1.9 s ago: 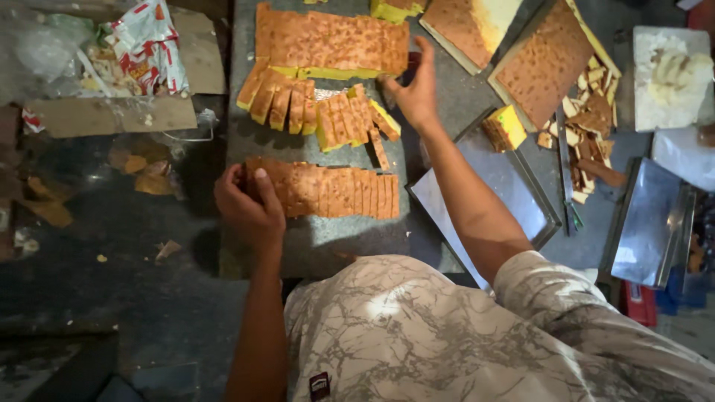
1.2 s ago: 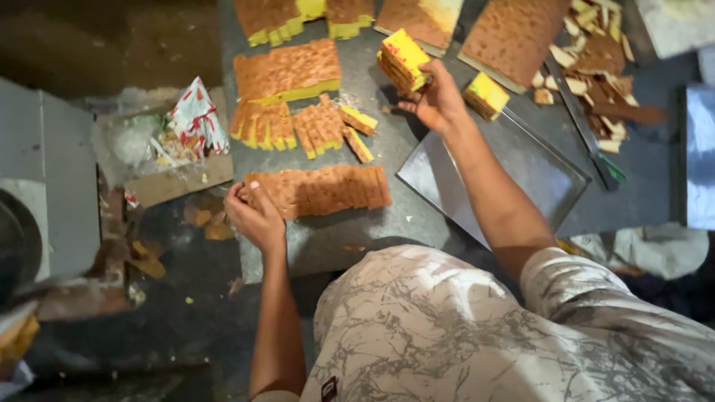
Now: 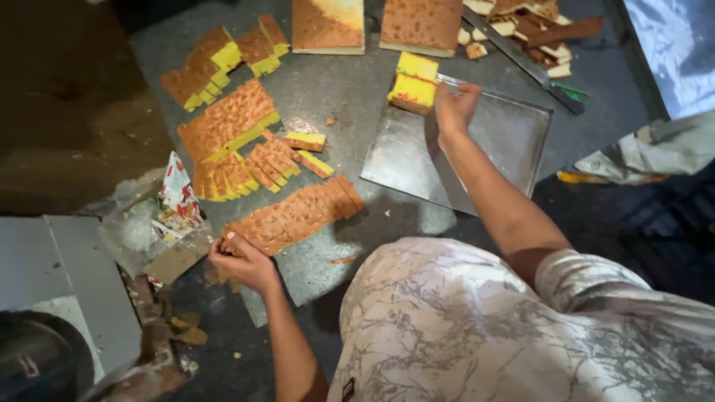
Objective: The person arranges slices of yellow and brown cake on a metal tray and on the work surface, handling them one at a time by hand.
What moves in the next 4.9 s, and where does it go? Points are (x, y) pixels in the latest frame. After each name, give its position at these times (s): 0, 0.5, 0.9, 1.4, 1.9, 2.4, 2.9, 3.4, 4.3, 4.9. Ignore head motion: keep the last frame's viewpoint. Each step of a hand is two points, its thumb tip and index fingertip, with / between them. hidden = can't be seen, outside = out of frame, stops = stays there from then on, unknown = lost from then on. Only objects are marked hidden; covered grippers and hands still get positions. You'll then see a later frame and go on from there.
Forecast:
stack of yellow cake slices: (257, 50) (257, 50) (267, 53) (295, 20) (410, 148) (424, 141) (406, 112) stops
left hand: (231, 234)/(221, 240) (231, 237)/(217, 241) (227, 235)/(217, 239) (230, 233)/(220, 238) (233, 234)/(223, 240) (233, 234)/(226, 240) (232, 233)/(222, 240) (230, 234)/(221, 240) (230, 235)/(212, 243) (171, 213)/(147, 221)
right hand: (438, 86)/(456, 86) (309, 64)/(316, 38) (282, 66)/(282, 22) (305, 12)/outside (402, 139)/(417, 109) (432, 144)/(452, 129) (420, 122)/(445, 104) (427, 120)/(367, 130) (388, 165)/(341, 121) (271, 157)/(260, 120)

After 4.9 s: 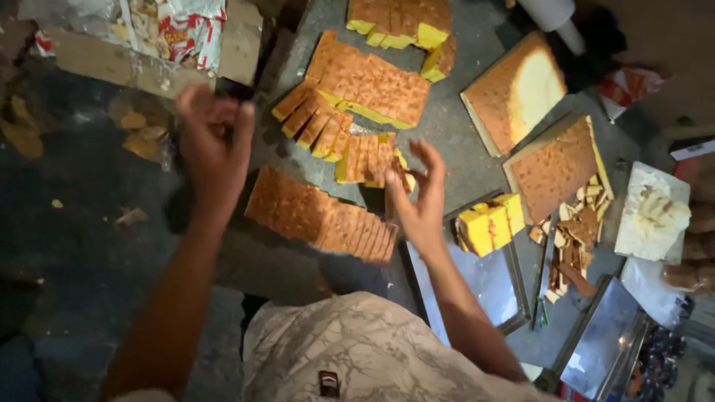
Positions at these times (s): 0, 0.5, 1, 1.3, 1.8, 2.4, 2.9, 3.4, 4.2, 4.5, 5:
stack of yellow cake slices: (364, 13) (364, 13) (364, 13) outside (383, 4) outside (419, 114) (443, 271) (453, 241) stops
left hand: (250, 109)/(213, 84) (394, 43)/outside (395, 51)/outside (385, 28)/outside (391, 34)/outside (355, 9)/outside (420, 136)/(420, 68) (458, 288)/(455, 213) (469, 247)/(461, 250) (468, 243)/(464, 250) (436, 232)/(430, 243)
right hand: (394, 176)/(424, 144) (475, 217)/(518, 203) (460, 236)/(501, 221) (466, 236)/(503, 222) (460, 234)/(497, 219) (469, 260)/(500, 246) (484, 295)/(508, 283) (472, 296)/(473, 279) (457, 269)/(474, 267) (467, 277)/(472, 268) (478, 319)/(485, 308)

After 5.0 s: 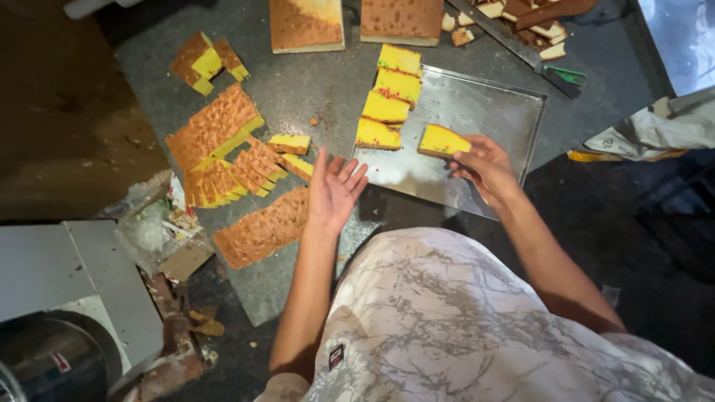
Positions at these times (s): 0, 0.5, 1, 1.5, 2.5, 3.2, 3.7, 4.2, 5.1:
single yellow cake slice: (445, 142) (381, 169) (368, 192) (391, 198) (486, 165) stops
stack of yellow cake slices: (185, 147) (185, 147) (185, 147) (199, 146) (143, 121) (377, 175) (384, 161) (371, 170) (376, 174)
left hand: (319, 153)/(343, 158) (268, 178)/(256, 169) (180, 146)/(128, 129) (205, 141)/(144, 111) (122, 125)/(76, 146) (361, 180)/(325, 169) (356, 182)/(325, 170) (360, 169)/(322, 156) (360, 104)/(338, 97)
right hand: (456, 157)/(458, 141) (401, 175)/(395, 155) (378, 189)/(363, 174) (403, 191)/(393, 173) (499, 169)/(514, 156) (387, 176)/(393, 159) (391, 165)/(414, 144) (392, 155)/(408, 144) (423, 119)/(411, 125)

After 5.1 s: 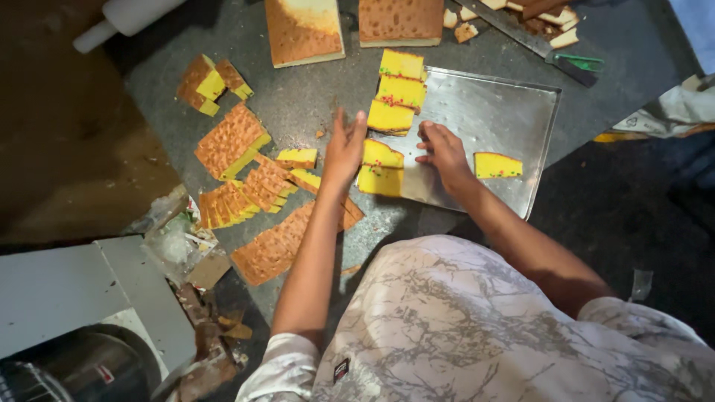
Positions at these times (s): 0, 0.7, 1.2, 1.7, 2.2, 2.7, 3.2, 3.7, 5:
stack of yellow cake slices: (390, 117) (392, 132) (394, 134) (428, 133) (418, 132) (456, 134) (396, 136) (385, 135) (390, 141)
left hand: (363, 118)/(342, 110) (378, 115)/(367, 111) (378, 110)/(373, 113) (413, 114)/(398, 117) (390, 129)/(374, 116) (408, 121)/(394, 99) (378, 189)/(348, 164) (382, 200)/(347, 159) (381, 81)/(375, 82)
right hand: (429, 126)/(417, 132) (415, 136)/(413, 127) (409, 142)/(416, 135) (452, 119)/(463, 118) (420, 128)/(446, 118) (458, 128)/(471, 115) (397, 137)/(399, 123) (386, 134)/(385, 125) (419, 102)/(423, 99)

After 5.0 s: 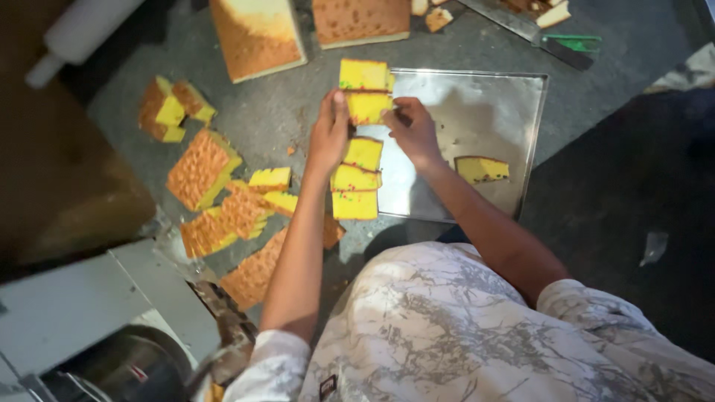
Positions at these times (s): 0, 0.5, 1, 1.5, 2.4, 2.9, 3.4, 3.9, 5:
stack of yellow cake slices with green bits: (364, 76) (367, 76) (370, 98) (381, 105) (355, 103) stops
stack of yellow cake slices with red bits: (368, 107) (360, 137) stops
thin bunch of brown-crusted cake slices: (334, 231) (334, 231) (334, 231) (334, 231) (334, 231) (334, 231) (334, 231) (334, 231) (330, 208)
left hand: (338, 100)/(338, 94) (343, 64)/(335, 54) (360, 73)/(357, 73) (387, 70)/(373, 90) (193, 244)/(187, 238) (215, 292)/(199, 288) (253, 299)/(190, 300) (257, 301)/(194, 301) (232, 300)/(179, 309)
right hand: (387, 111)/(393, 104) (396, 81)/(398, 70) (378, 105)/(384, 82) (457, 87)/(456, 80) (473, 143)/(476, 135) (369, 178)/(371, 165) (359, 203)/(359, 190) (327, 251)/(318, 228) (325, 213)/(330, 185)

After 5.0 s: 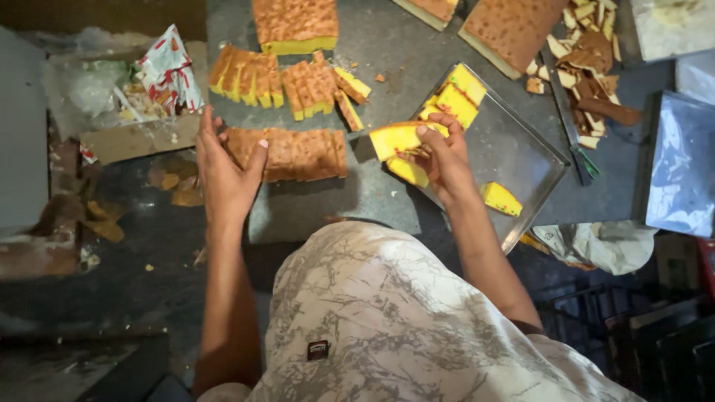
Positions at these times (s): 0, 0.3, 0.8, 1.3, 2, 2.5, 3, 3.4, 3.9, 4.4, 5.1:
stack of yellow cake slices with green bits: (466, 84) (466, 84) (466, 84) (471, 84) (445, 99) (443, 95) (439, 100) (436, 97) stops
stack of yellow cake slices with red bits: (452, 106) (452, 106) (452, 106) (452, 106) (452, 106) (452, 106) (452, 106) (437, 122) stops
stack of yellow cake slices: (441, 130) (441, 130) (441, 130) (441, 130) (441, 130) (441, 130) (441, 130) (431, 147) stops
stack of yellow cake slices: (427, 151) (427, 151) (427, 151) (427, 151) (427, 151) (427, 151) (427, 151) (427, 151) (427, 151) (421, 164) (419, 165)
stack of yellow cake slices: (408, 170) (408, 170) (408, 170) (408, 170) (408, 170) (408, 170) (408, 170) (408, 170) (408, 170) (414, 189) (412, 190)
thin bunch of brown-crusted cake slices: (407, 138) (462, 121) (502, 132) (503, 105) (476, 90) (450, 79) (439, 78) stops
left hand: (263, 145)/(206, 107) (331, 140)/(317, 113) (442, 137)/(426, 113) (491, 113)/(489, 76) (459, 97)/(447, 80) (456, 89)/(420, 56) (436, 69)/(413, 63) (421, 76)/(417, 69) (408, 101)/(406, 89) (398, 154)/(394, 141) (399, 135)/(407, 132)
right hand: (420, 133)/(431, 118) (471, 135)/(505, 109) (507, 156)/(517, 141) (511, 125)/(523, 107) (483, 108)/(498, 83) (475, 105)/(478, 72) (464, 99)/(462, 81) (478, 102)/(457, 90) (482, 126)/(461, 113) (409, 207)/(459, 166) (437, 176)/(461, 149)

